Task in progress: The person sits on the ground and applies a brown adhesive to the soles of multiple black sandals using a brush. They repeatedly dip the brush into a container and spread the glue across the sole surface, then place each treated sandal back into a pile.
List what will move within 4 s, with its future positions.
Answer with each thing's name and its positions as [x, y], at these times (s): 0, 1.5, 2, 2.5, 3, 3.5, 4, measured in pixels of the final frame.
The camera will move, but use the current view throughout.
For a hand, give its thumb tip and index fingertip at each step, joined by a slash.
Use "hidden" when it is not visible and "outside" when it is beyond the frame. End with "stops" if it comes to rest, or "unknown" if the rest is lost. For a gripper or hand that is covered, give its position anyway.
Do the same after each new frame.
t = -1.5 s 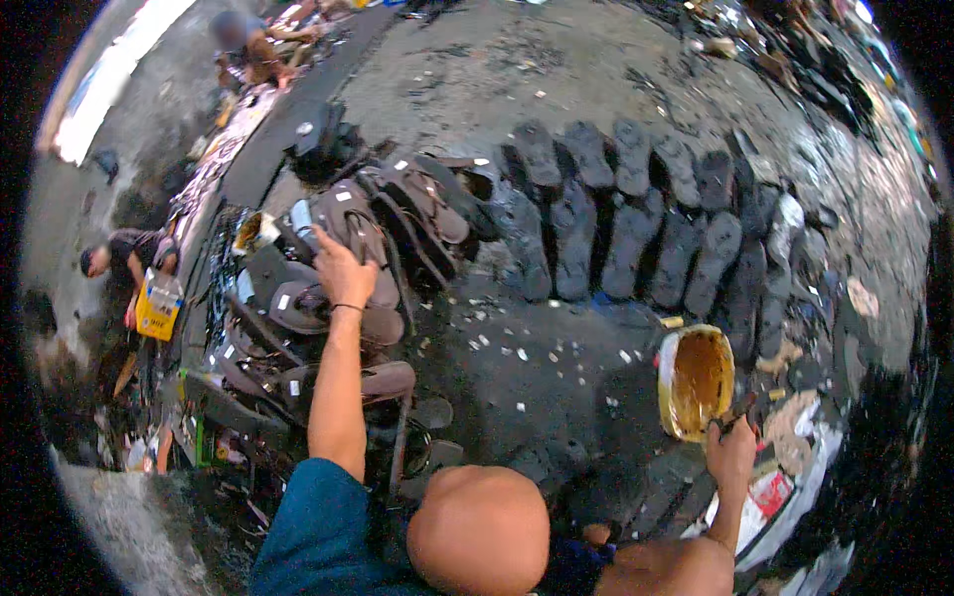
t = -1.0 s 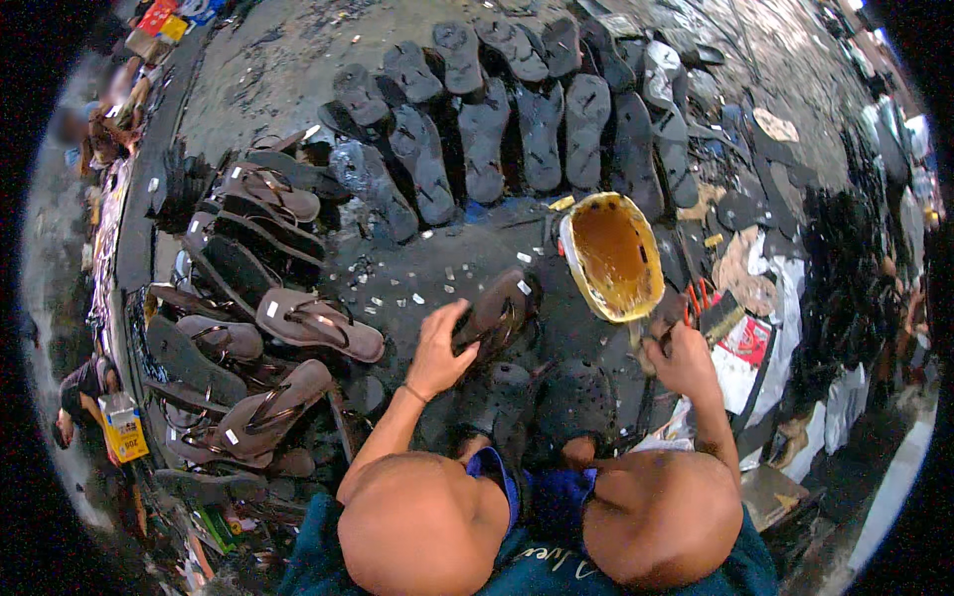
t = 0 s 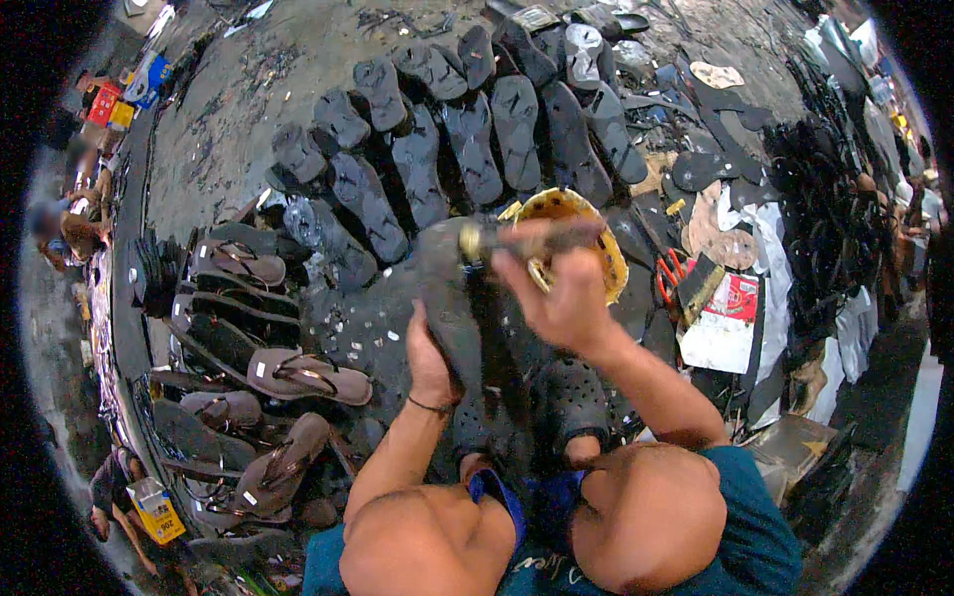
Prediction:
wooden-handled glue brush: [529, 238] [494, 273] [521, 276] [629, 248] [626, 307] [502, 270] [500, 299]
brown flip-flop with black sole: [462, 320] [392, 263] [364, 184] [377, 171] stops
brown flip-flop with black sole: [306, 375] [306, 375] [306, 375] [294, 354] [471, 374] [466, 319] [458, 318]
left hand: [425, 298]/[462, 284] [341, 268]/[401, 250] [334, 222]/[348, 213] [360, 370]/[361, 342] [477, 426]/[467, 388] [425, 285]/[458, 275] [410, 300]/[439, 283]
right hand: [497, 267]/[505, 252] [472, 296]/[476, 281] [503, 290]/[507, 273] [613, 268]/[628, 258] [621, 322]/[629, 308] [473, 283]/[480, 257] [473, 311]/[469, 297]

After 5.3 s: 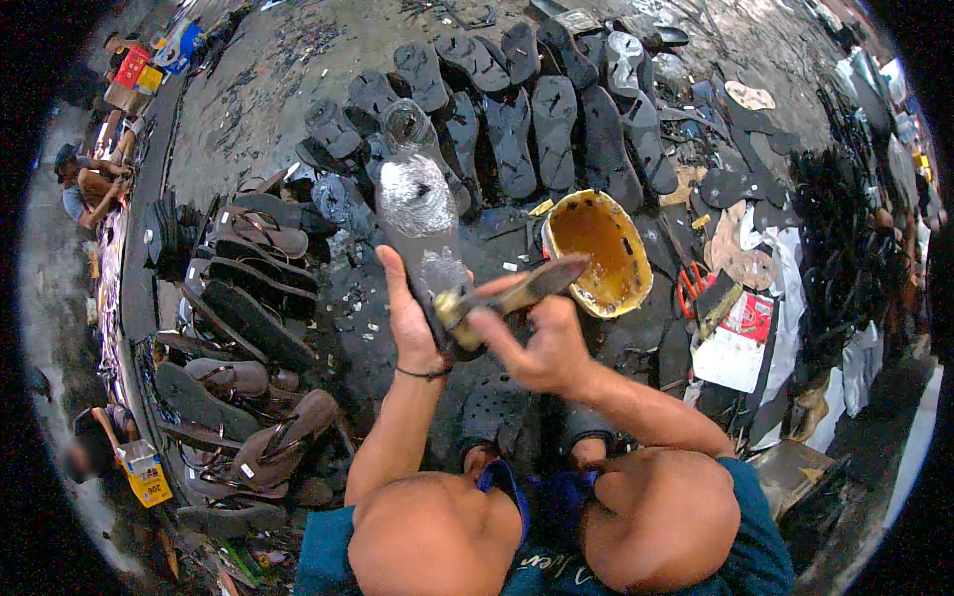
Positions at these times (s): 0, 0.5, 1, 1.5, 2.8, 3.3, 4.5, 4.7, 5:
wooden-handled glue brush: [507, 295] [599, 267] [664, 235] [668, 285] [555, 230] [593, 237] [482, 300] [528, 312] [593, 149]
brown flip-flop with black sole: [425, 241] [477, 170] [494, 138] stops
brown flip-flop with black sole: [283, 440] [283, 440] [283, 440] [298, 382] [489, 312] [463, 376] [442, 225] [464, 210] [550, 94]
left hand: [372, 251]/[443, 253] [447, 172]/[484, 166] [366, 396]/[348, 371] [328, 398]/[289, 335] [442, 288]/[476, 280] [428, 367]/[477, 378] [397, 265]/[446, 249] [431, 273]/[466, 261] [392, 429]/[368, 382]
right hand: [483, 318]/[483, 296] [575, 274]/[579, 262] [634, 245]/[642, 233] [647, 298]/[658, 285] [518, 249]/[525, 230] [588, 229]/[567, 222] [463, 328]/[465, 316] [510, 306]/[512, 306] [572, 152]/[576, 158]

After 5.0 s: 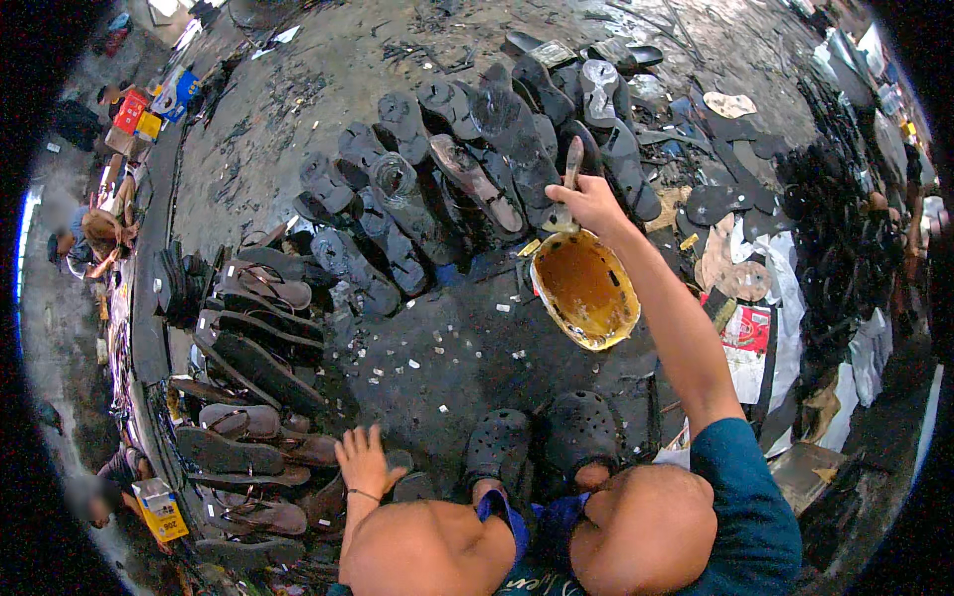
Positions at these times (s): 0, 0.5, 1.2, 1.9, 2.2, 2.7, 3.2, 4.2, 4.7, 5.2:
wooden-handled glue brush: [568, 186] [608, 260] [597, 322] [535, 267] [528, 293] [557, 273] [542, 280] [559, 301] [634, 238] [638, 316]
brown flip-flop with black sole: [517, 142] [507, 181] stops
brown flip-flop with black sole: [328, 499] [355, 397] [453, 368] [478, 362] [471, 348] [462, 414] [410, 296] [489, 214] [564, 158] [564, 158]
brown flip-flop with black sole: hidden [362, 488] [362, 488] [362, 488] [362, 488] [362, 488] [362, 488] [362, 488] [384, 475] [449, 387]
left hand: [401, 468]/[374, 425] [322, 426]/[308, 410] [495, 381]/[474, 350] [443, 313]/[475, 299] [432, 319]/[466, 308] [429, 409]/[481, 406] [390, 304]/[442, 293] [462, 357]/[461, 329] [388, 498]/[371, 452] [456, 429]/[430, 409]
right hand: [547, 192]/[553, 197] [588, 272]/[599, 260] [577, 339]/[576, 326] [502, 297]/[508, 277] [507, 314]/[507, 297] [553, 270]/[537, 264] [513, 294]/[518, 281] [538, 294]/[540, 294] [614, 243]/[614, 239] [626, 327]/[636, 312]

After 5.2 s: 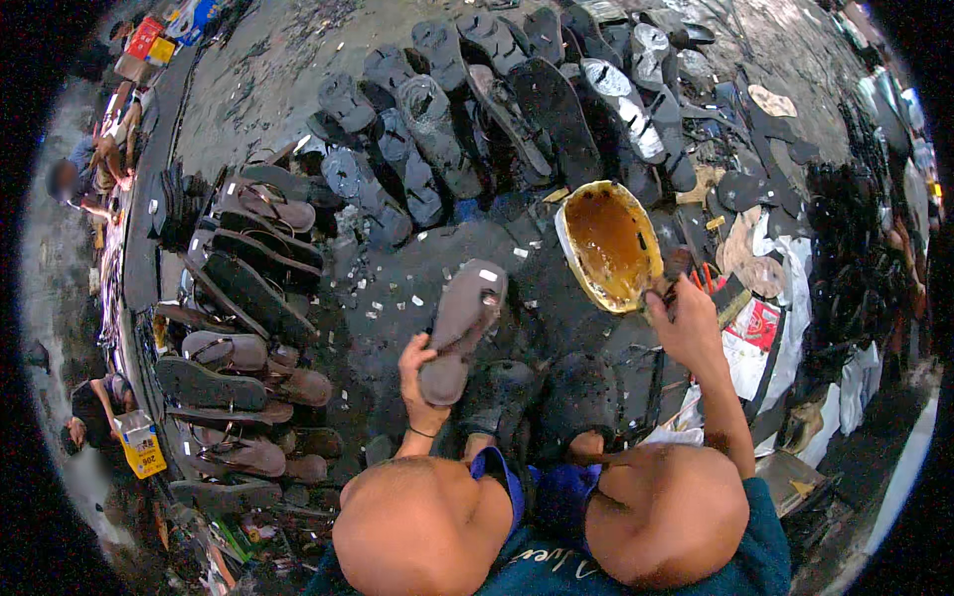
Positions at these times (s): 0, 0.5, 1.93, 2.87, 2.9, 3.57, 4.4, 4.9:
wooden-handled glue brush: [666, 286] [628, 305] [549, 247] [450, 326] [467, 311] [696, 187] [691, 293] [641, 314]
brown flip-flop with black sole: [462, 328] [470, 317] [459, 291] [475, 227] [465, 221] [671, 129] stops
brown flip-flop with black sole: [253, 295] [253, 295] [253, 295] [253, 295] [253, 295] [253, 295] [298, 347] [439, 326]
left hand: [457, 375]/[433, 350] [518, 346]/[492, 296] [409, 311]/[473, 304] [398, 247]/[467, 244] [401, 247]/[471, 246] [481, 304]/[487, 282] [328, 386]/[311, 364] [478, 362]/[447, 330]
right hand: [653, 295]/[664, 282] [619, 309]/[615, 292] [524, 260]/[521, 245] [471, 324]/[475, 305] [448, 352]/[452, 331] [696, 174]/[691, 172] [668, 298]/[678, 286] [629, 322]/[633, 315]

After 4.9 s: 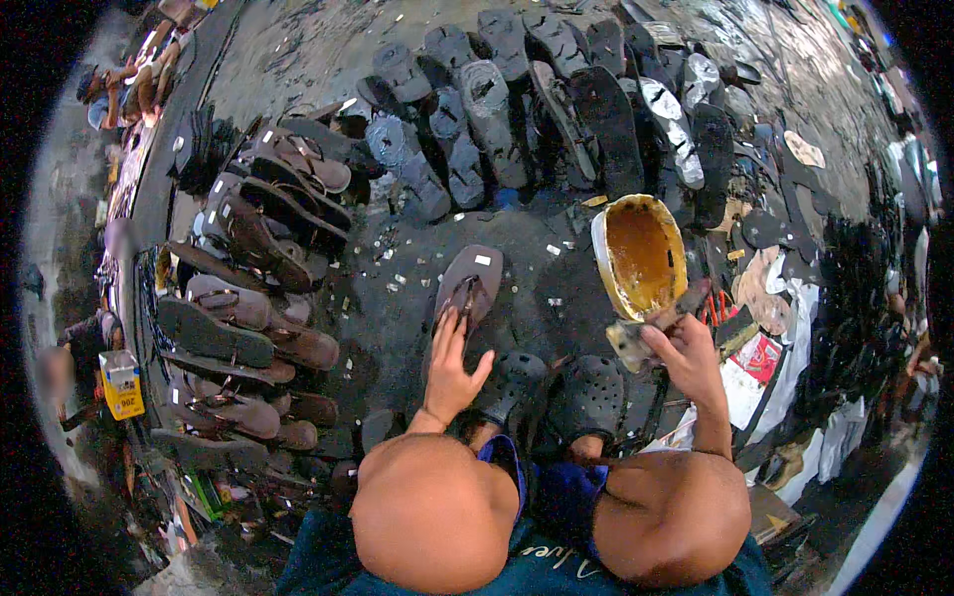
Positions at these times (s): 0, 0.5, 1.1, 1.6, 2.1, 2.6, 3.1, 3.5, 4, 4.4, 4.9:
wooden-handled glue brush: [656, 325] [565, 226] [583, 253] [566, 239] [610, 219] [558, 271] [674, 259] [687, 297] [694, 308] [660, 321] [629, 242]
brown flip-flop with black sole: [464, 308] [514, 308] [513, 264] [486, 233] [523, 202] [491, 189] [412, 57] stops
brown flip-flop with black sole: [283, 213] [283, 213] [283, 213] [283, 213] [283, 213] [283, 213] [283, 213] [283, 213] [451, 290] [476, 301] [524, 264]
left hand: [487, 352]/[461, 315] [466, 253]/[497, 247] [457, 242]/[493, 235] [429, 248]/[496, 253] [467, 202]/[532, 205] [458, 199]/[502, 204] [393, 186]/[365, 181] [293, 215]/[279, 206] [440, 289]/[429, 257] [489, 355]/[471, 323] [550, 281]/[552, 248]
right hand: [644, 331]/[648, 325] [537, 243]/[546, 219] [557, 257]/[554, 244] [538, 252]/[537, 233] [574, 228]/[578, 213] [524, 294]/[523, 273] [653, 261]/[661, 249] [677, 290]/[690, 286] [668, 320]/[689, 311] [638, 333]/[641, 325] [604, 251]/[607, 240]

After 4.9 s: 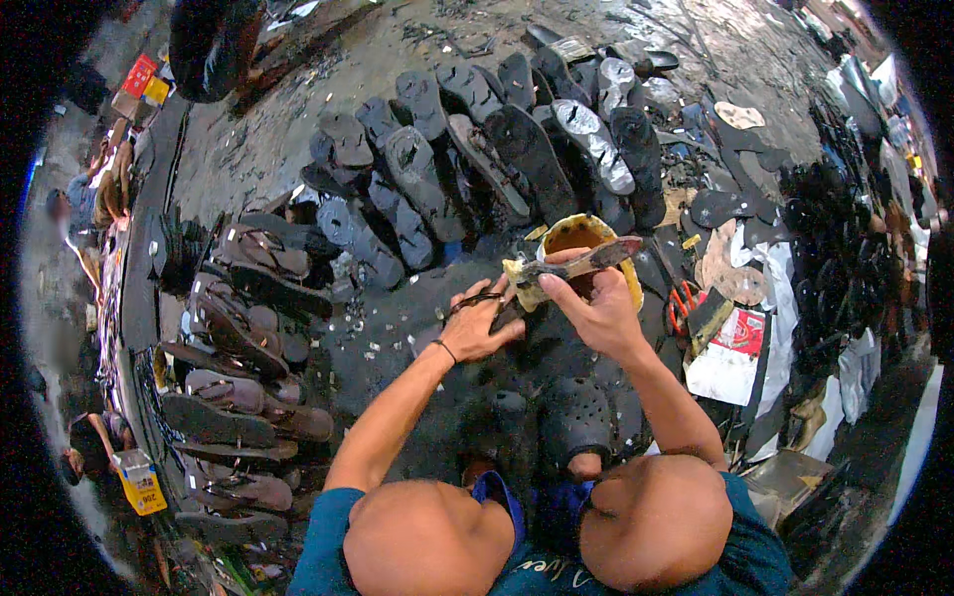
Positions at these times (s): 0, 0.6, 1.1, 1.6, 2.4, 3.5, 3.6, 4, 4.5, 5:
wooden-handled glue brush: [569, 267] [559, 264] [579, 262] [526, 269] [579, 269] [646, 342] [636, 335] [580, 283] [553, 257] [607, 261]
brown flip-flop with black sole: [484, 308] [483, 322] [445, 393] [452, 257] [443, 167] [389, 102] stops
brown flip-flop with black sole: [280, 291] [280, 291] [280, 291] [280, 291] [280, 291] [471, 354] [473, 361] [488, 325] [482, 331] [458, 400]
left hand: [517, 318]/[515, 286] [455, 296]/[491, 287] [407, 337]/[470, 340] [400, 260]/[455, 266] [413, 173]/[443, 159] [452, 396]/[446, 387] [488, 411]/[476, 393] [485, 295]/[491, 278] [447, 305]/[483, 292] [423, 381]/[471, 379]
right hand: [546, 282]/[550, 270] [529, 285]/[535, 268] [564, 261]/[549, 259] [489, 300]/[492, 282] [552, 280]/[553, 265] [636, 359]/[641, 350] [623, 349]/[626, 342] [557, 297]/[564, 278] [523, 280]/[525, 260] [572, 263]/[559, 255]

